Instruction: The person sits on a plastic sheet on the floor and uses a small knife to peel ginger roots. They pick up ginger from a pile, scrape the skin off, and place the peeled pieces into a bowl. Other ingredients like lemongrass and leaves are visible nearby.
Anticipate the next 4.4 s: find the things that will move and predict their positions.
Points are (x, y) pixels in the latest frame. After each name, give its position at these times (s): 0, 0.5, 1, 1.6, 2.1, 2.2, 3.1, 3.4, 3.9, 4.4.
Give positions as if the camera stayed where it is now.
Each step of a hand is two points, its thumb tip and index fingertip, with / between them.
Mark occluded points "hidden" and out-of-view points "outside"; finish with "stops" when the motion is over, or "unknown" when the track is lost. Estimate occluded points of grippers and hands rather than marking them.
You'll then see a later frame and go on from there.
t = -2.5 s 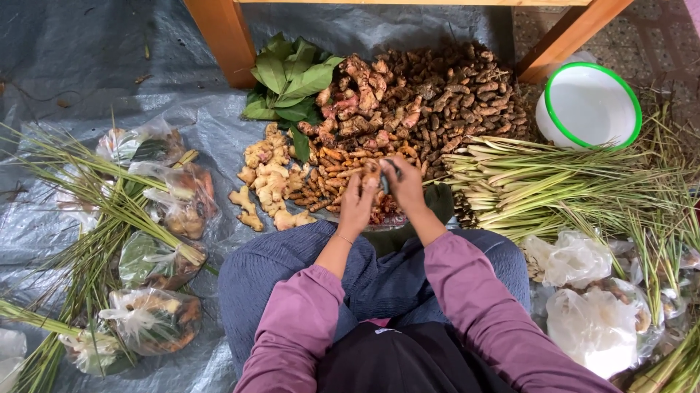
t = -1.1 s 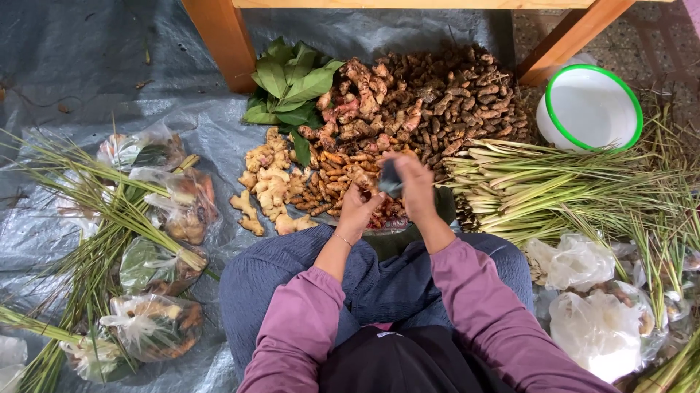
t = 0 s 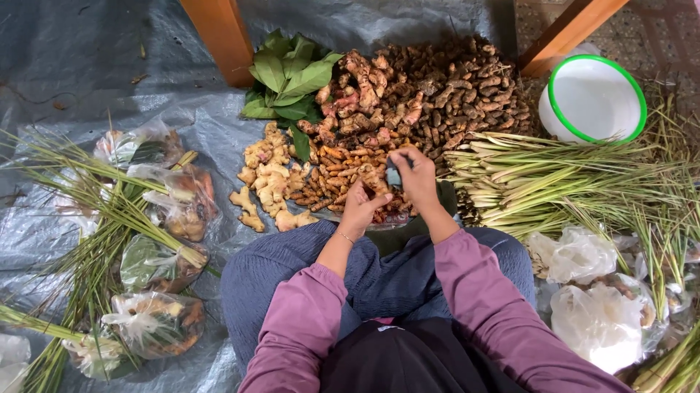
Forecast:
small blue-grey cloth: (395, 174) (366, 182) (376, 183) (398, 185) (390, 198) (391, 194) (394, 181) (424, 166) (540, 78) outside
knobbly reddish ginger root: (372, 181) (351, 177) (362, 175) (381, 177) (380, 207) (383, 209) (375, 184) (391, 155) (528, 39) outside
left hand: (394, 197)/(383, 176) (356, 174)/(362, 167) (352, 167)/(356, 156) (388, 186)/(381, 167) (374, 187)/(387, 186) (374, 185)/(384, 188) (365, 170)/(352, 174) (390, 142)/(363, 142) (525, 44)/(516, 31) outside
right hand: (392, 154)/(389, 156) (365, 174)/(367, 154) (382, 172)/(372, 158) (413, 158)/(399, 161) (380, 173)/(370, 179) (379, 173)/(376, 183) (397, 187)/(383, 168) (403, 176)/(430, 138) (502, 79)/(548, 60) outside

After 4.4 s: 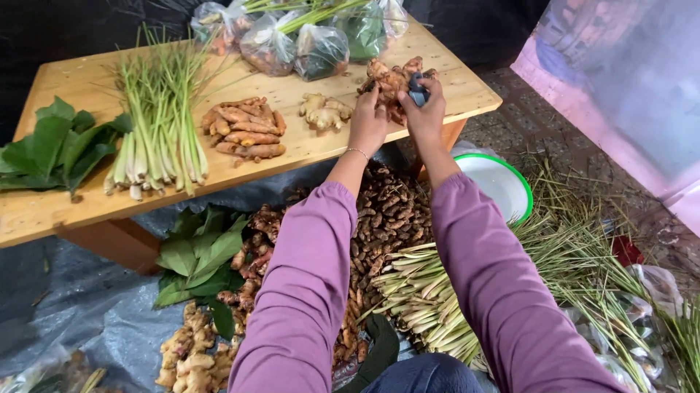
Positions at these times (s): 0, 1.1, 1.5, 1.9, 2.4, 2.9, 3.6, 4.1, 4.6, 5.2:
small blue-grey cloth: (418, 91) (345, 217) (317, 254) (318, 234) (322, 223) (281, 307) (240, 304) (266, 299) (247, 320) (249, 316)
left hand: (384, 109)/(377, 89) (324, 233)/(327, 216) (284, 316)/(286, 298) (291, 309)/(292, 293) (290, 309)/(291, 294) (249, 297)/(251, 282) (240, 297)/(250, 279) (245, 295)/(254, 276) (232, 297)/(240, 282) (240, 295)/(252, 282)
right hand: (399, 93)/(418, 81) (336, 226)/(340, 213) (310, 260)/(311, 249) (317, 236)/(313, 223) (319, 228)/(322, 213) (276, 311)/(264, 296) (256, 318)/(242, 301) (264, 300)/(262, 287) (264, 324)/(235, 324) (259, 316)/(239, 313)

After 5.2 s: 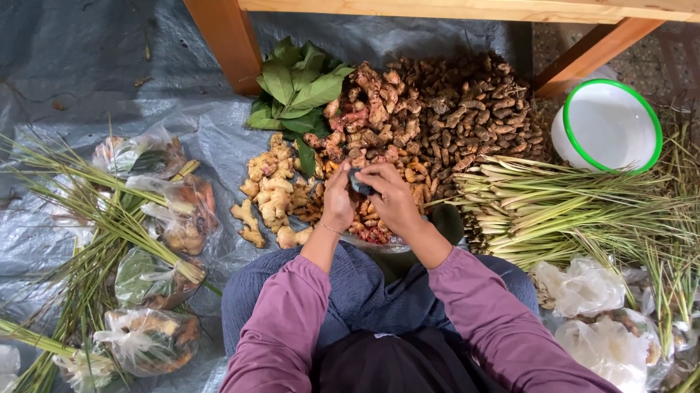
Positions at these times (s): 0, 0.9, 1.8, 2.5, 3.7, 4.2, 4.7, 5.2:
small blue-grey cloth: (361, 182) (357, 189) (371, 209) (364, 183) (373, 209) (375, 184) (396, 206) (381, 190)
knobbly reddish-brown ginger root: (354, 170) (352, 168) (348, 184) (351, 188) (359, 186) (358, 185) (365, 183) (359, 183)
left hand: (344, 166)/(355, 160) (344, 161)/(352, 160) (346, 161)/(343, 167) (343, 163)/(352, 168) (357, 167)/(360, 173) (353, 164)/(359, 167) (351, 166)/(356, 177) (350, 164)/(358, 173)
right hand: (367, 187)/(355, 175) (366, 194)/(352, 182) (376, 212)/(360, 207) (372, 189)/(358, 177) (372, 213)/(362, 207) (374, 184)/(367, 174) (391, 208)/(383, 202) (380, 194)/(372, 185)

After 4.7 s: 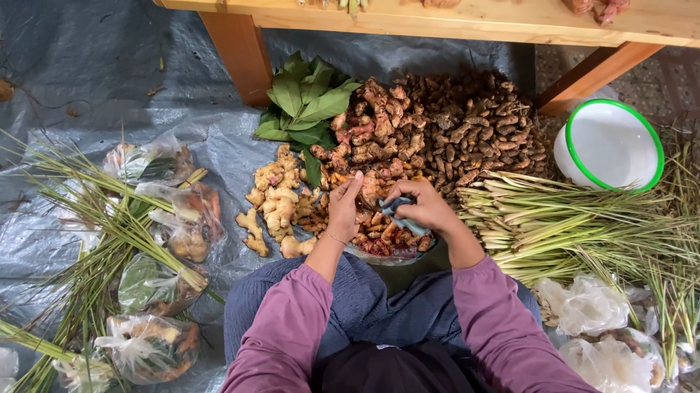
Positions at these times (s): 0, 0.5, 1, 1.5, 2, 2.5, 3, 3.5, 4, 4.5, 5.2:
small blue-grey cloth: (401, 214) (387, 198) (391, 184) (358, 196) (368, 212) (364, 193) (362, 201) (382, 190) (388, 201) (375, 201) (385, 200)
knobbly reddish-brown ginger root: (371, 190) (365, 190) (371, 196) (349, 185) (354, 186) (354, 183) (357, 184) (367, 196) (362, 192) (355, 188) (368, 196)
left hand: (358, 173)/(363, 184) (357, 172)/(365, 181) (360, 176)/(374, 178) (331, 175)/(358, 184) (334, 170)/(359, 172) (347, 177)/(365, 182) (344, 178)/(360, 179) (362, 174)/(371, 184) (349, 176)/(358, 176) (346, 170)/(342, 173) (362, 179)/(372, 180)
right hand: (397, 216)/(389, 209) (386, 201)/(379, 192) (387, 189)/(384, 174) (377, 205)/(354, 191) (372, 218)/(362, 208) (377, 203)/(360, 182) (377, 214)/(361, 202) (382, 195)/(373, 179) (390, 206)/(375, 198) (381, 207)/(368, 203) (383, 197)/(376, 187)

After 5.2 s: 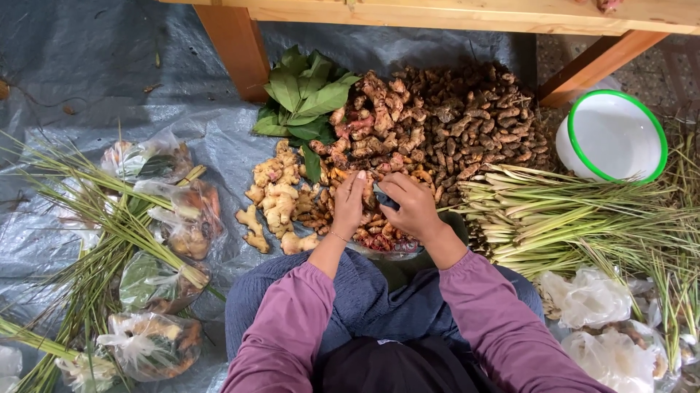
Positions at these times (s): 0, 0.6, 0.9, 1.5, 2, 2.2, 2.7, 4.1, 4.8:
small blue-grey cloth: (384, 196) (389, 195) (385, 195) (371, 189) (371, 197) (392, 198) (394, 175) (397, 194) (415, 192)
knobbly reddish-brown ginger root: (367, 192) (367, 191) (364, 189) (362, 181) (359, 181) (365, 177) (379, 189) (370, 173) (377, 182)
left hand: (361, 176)/(372, 176) (354, 173)/(365, 170) (361, 168)/(376, 181) (358, 178)/(372, 170) (348, 170)/(358, 164) (367, 169)/(364, 164) (391, 199)/(391, 175) (377, 180)/(368, 162) (377, 183)/(369, 176)
right hand: (383, 194)/(375, 183) (387, 199)/(378, 196) (384, 199)/(372, 190) (375, 198)/(367, 180) (376, 202)/(367, 202) (392, 195)/(379, 194) (392, 179)/(383, 168) (388, 189)/(384, 188) (410, 165)/(399, 175)

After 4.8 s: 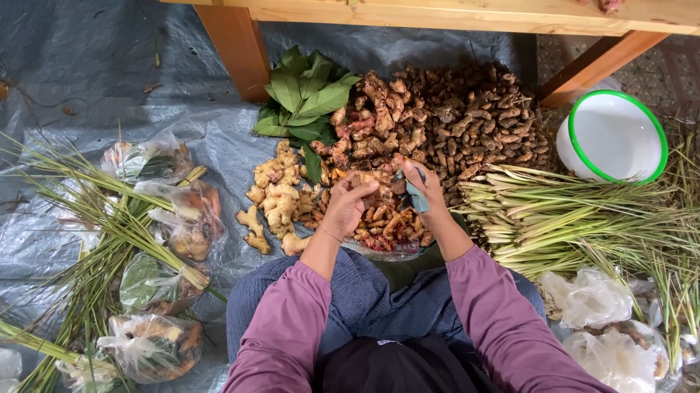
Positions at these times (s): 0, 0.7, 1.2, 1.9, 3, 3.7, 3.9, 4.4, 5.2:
small blue-grey cloth: (416, 191) (405, 191) (407, 185) (400, 180) (400, 185) (419, 179) (416, 168) (409, 181) (411, 183)
knobbly reddish-brown ginger root: (377, 181) (378, 189) (387, 195) (383, 187) (388, 193) (394, 196) (388, 192) stops
left hand: (377, 182)/(370, 175) (388, 194)/(380, 180) (403, 213)/(394, 189) (389, 195)/(378, 175) (393, 208)/(390, 184) (397, 207)/(404, 188) (395, 204)/(394, 178) stops
right hand: (411, 164)/(400, 174) (402, 162)/(402, 184) (396, 165)/(401, 177) (393, 169)/(398, 165) (395, 170)/(395, 173) (402, 182)/(404, 178) (410, 154)/(408, 144) (404, 182)/(399, 170) (409, 194)/(400, 173)

